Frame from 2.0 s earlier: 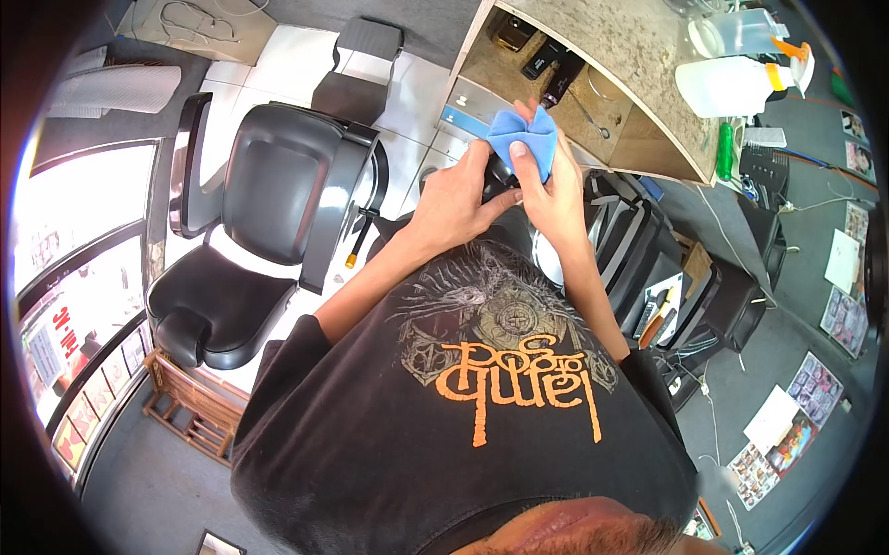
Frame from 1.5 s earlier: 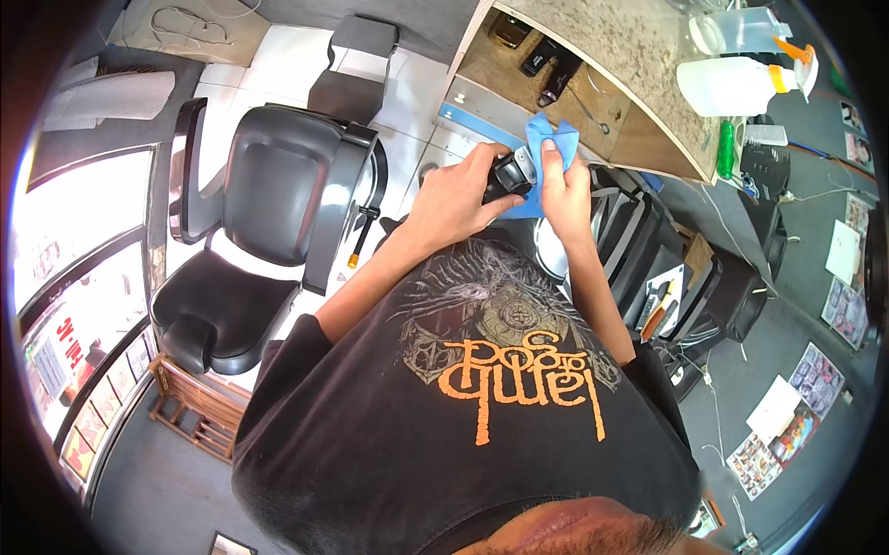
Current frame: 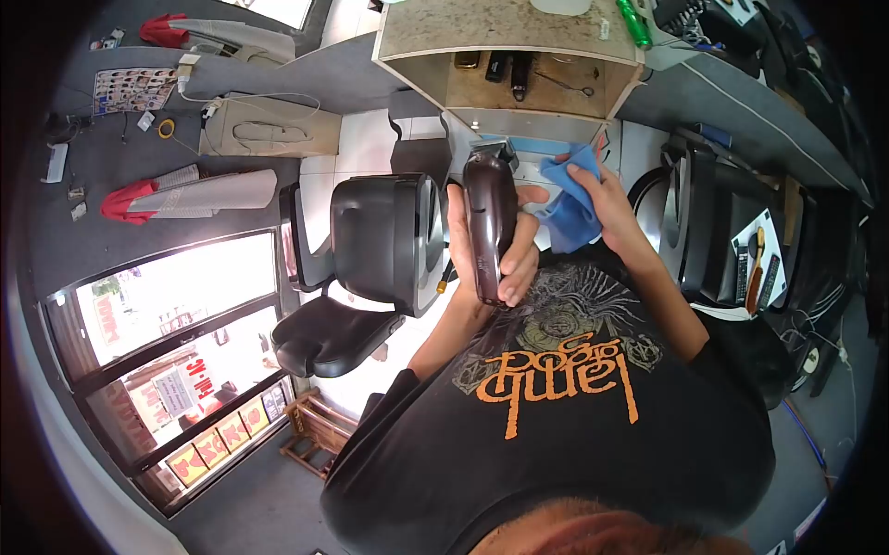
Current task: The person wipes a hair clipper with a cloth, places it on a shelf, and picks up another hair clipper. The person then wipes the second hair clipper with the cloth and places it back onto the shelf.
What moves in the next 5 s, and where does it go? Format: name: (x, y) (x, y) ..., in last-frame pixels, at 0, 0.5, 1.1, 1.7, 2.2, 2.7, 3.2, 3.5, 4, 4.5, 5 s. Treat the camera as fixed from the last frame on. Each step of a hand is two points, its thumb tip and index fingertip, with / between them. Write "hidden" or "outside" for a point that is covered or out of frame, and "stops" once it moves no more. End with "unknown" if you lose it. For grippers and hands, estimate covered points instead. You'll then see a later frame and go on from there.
dark maroon hair clipper: (489, 219) (492, 229) (519, 233) (554, 219) (555, 199) (544, 186) (545, 188) (537, 181) (547, 190) stops
blue cloth: (569, 201) (589, 185) (596, 204) (625, 187) (606, 155) (610, 196) (605, 167) (598, 190) (608, 189) (603, 166) (632, 159)
left hand: (438, 187)/(545, 191) (461, 189)/(546, 206) (488, 199)/(554, 228) (522, 166)/(587, 226) (527, 153)/(594, 203) (522, 147)/(573, 186) (516, 139)/(577, 197) (510, 134)/(571, 188) (519, 139)/(575, 200) (525, 146)/(580, 201) (529, 157)/(564, 201)
right hand: (573, 166)/(560, 162) (604, 150)/(587, 130) (585, 200)/(580, 173) (612, 177)/(613, 152) (604, 158)/(607, 142) (602, 180)/(598, 168) (600, 155)/(601, 139) (590, 173)/(586, 158) (600, 167)/(597, 157) (603, 169)/(606, 150) (635, 148)/(638, 129)

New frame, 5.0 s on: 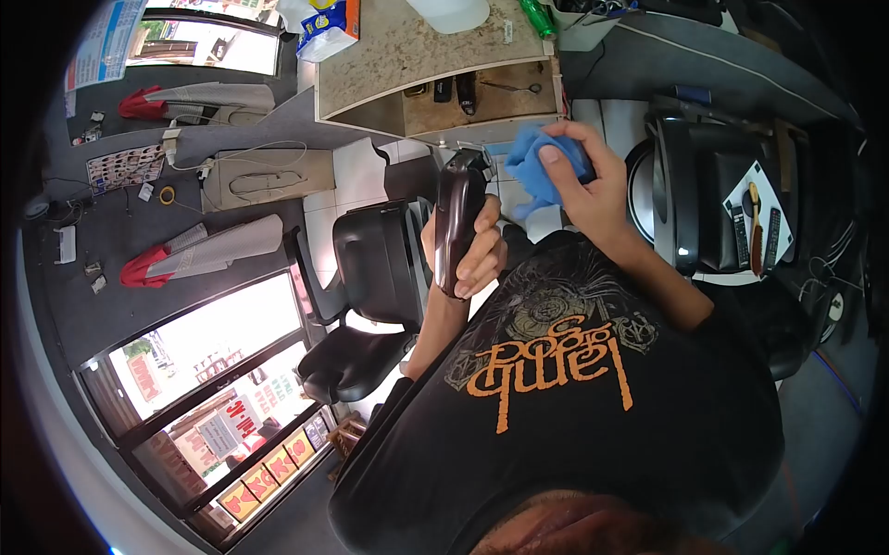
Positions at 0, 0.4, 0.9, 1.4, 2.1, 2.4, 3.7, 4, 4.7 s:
dark maroon hair clipper: (457, 219) (470, 225) (511, 212) (508, 207) (524, 210) (528, 214) (531, 210) (531, 208) (515, 212)
blue cloth: (542, 166) (529, 186) (558, 142) (528, 172) (526, 174) (530, 180) (572, 212) (574, 207) (538, 171)
left hand: (440, 194)/(475, 228) (444, 191)/(496, 222) (503, 193)/(517, 206) (535, 202)/(512, 194) (541, 215)/(515, 192) (536, 229)/(514, 203) (538, 225)/(526, 192) (548, 222)/(525, 195) (482, 173)/(541, 215)
right hand: (542, 155)/(545, 133) (529, 194)/(524, 173) (570, 149)/(562, 117) (529, 169)/(523, 153) (522, 174)/(527, 158) (522, 176)/(538, 176) (543, 171)/(535, 189) (547, 162)/(546, 183) (532, 149)/(514, 162)

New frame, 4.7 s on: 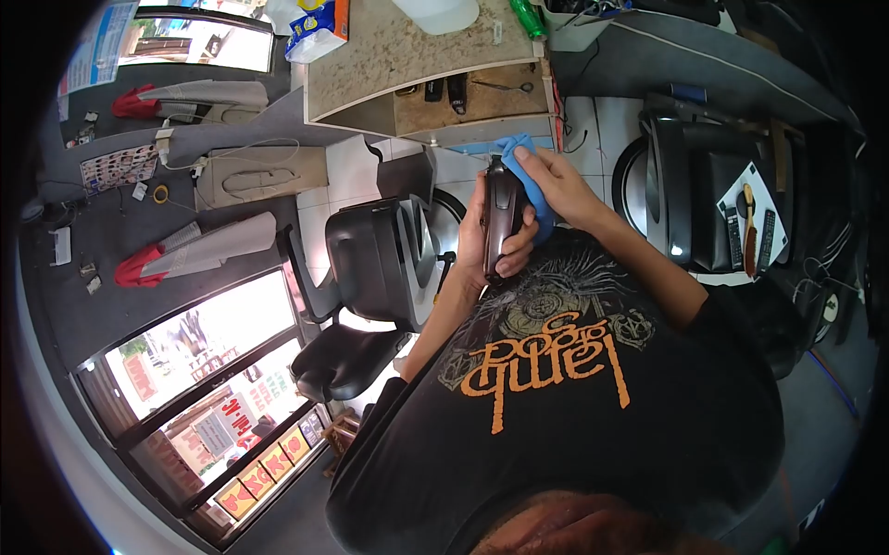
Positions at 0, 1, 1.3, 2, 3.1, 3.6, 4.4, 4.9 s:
dark maroon hair clipper: (501, 216) (497, 215) (489, 211) (486, 217) (490, 222) (518, 230) (511, 230) (506, 214)
blue cloth: (526, 175) (531, 170) (516, 165) (518, 176) (529, 184) (527, 166) (561, 182) (570, 173)
left hand: (469, 176)/(528, 220) (478, 178)/(506, 234) (469, 178)/(499, 235) (465, 184)/(493, 247) (471, 192)/(496, 254) (495, 191)/(544, 258) (467, 192)/(549, 211) (459, 194)/(530, 190)
right hand: (520, 153)/(502, 165) (531, 165)/(523, 162) (520, 165)/(500, 146) (513, 172)/(487, 140) (537, 166)/(510, 166) (542, 138)/(498, 163) (583, 125)/(539, 129) (573, 124)/(562, 134)

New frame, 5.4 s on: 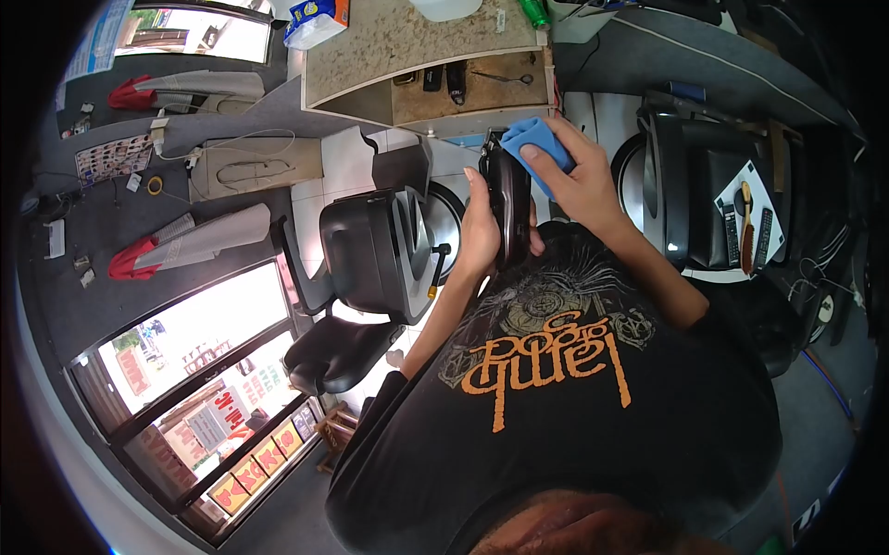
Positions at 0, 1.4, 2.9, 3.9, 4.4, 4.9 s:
dark maroon hair clipper: (510, 201) (481, 197) (486, 199) (469, 203) (482, 221) (482, 226)
blue cloth: (536, 148) (523, 172) (519, 148) (526, 167) (493, 160) (530, 160)
left hand: (464, 169)/(529, 209) (442, 164)/(506, 183) (443, 156)/(505, 190) (459, 167)/(493, 194) (477, 174)/(509, 219) (473, 188)/(503, 237)
right hand: (527, 154)/(529, 128) (516, 187)/(509, 160) (508, 168)/(503, 139) (524, 175)/(515, 153) (494, 162)/(473, 136) (533, 95)/(489, 120)

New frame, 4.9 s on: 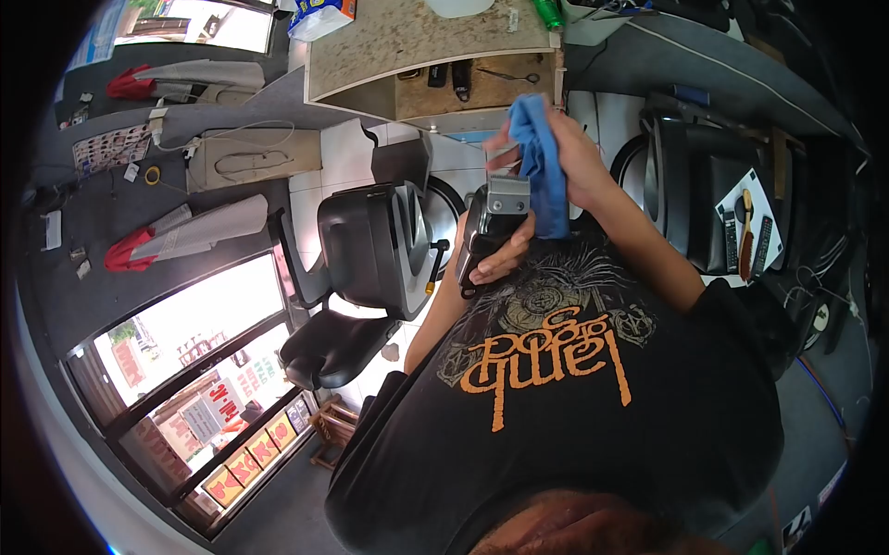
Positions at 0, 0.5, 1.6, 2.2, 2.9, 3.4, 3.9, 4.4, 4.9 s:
dark maroon hair clipper: (489, 229) (483, 231) (481, 213) (480, 216) (472, 213) (472, 213) (466, 213) (474, 217) (499, 201)
blue cloth: (539, 164) (502, 168) (526, 172) (518, 171) (524, 167) (525, 167) (522, 199) (520, 198) (540, 164)
left hand: (480, 190)/(509, 241) (478, 188)/(513, 231) (450, 168)/(514, 212) (446, 172)/(516, 190) (451, 182)/(504, 207) (454, 182)/(501, 209) (436, 177)/(500, 201) (444, 176)/(496, 210) (462, 169)/(513, 184)
right hand: (545, 99)/(499, 121) (497, 172)/(474, 161) (528, 144)/(489, 140) (513, 164)/(483, 159) (510, 182)/(507, 160) (515, 181)/(511, 158) (513, 213)/(505, 194) (509, 207)/(503, 183) (526, 173)/(534, 157)

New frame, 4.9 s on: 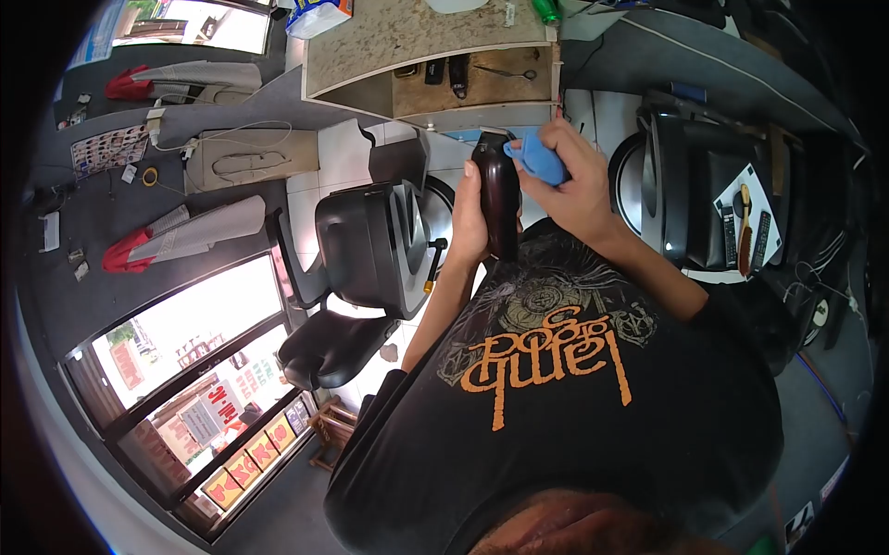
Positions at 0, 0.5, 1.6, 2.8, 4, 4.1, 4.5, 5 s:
dark maroon hair clipper: (497, 194) (504, 188) (507, 183) (484, 173) (508, 190) (513, 198) (507, 181) (506, 179)
blue cloth: (539, 155) (540, 141) (538, 127) (536, 214) (540, 133) (537, 146) (542, 150) (554, 138)
left hand: (460, 162)/(512, 177) (476, 154)/(503, 159) (479, 149)/(508, 155) (446, 150)/(492, 155) (487, 160)/(506, 149) (500, 165)/(508, 153) (517, 173)/(503, 155) (532, 187)/(495, 151)
right hand: (525, 165)/(533, 148) (524, 150)/(531, 132) (519, 135)/(523, 120) (520, 242)/(513, 224) (527, 147)/(533, 125) (525, 163)/(524, 139) (534, 165)/(536, 139) (538, 151)/(547, 127)

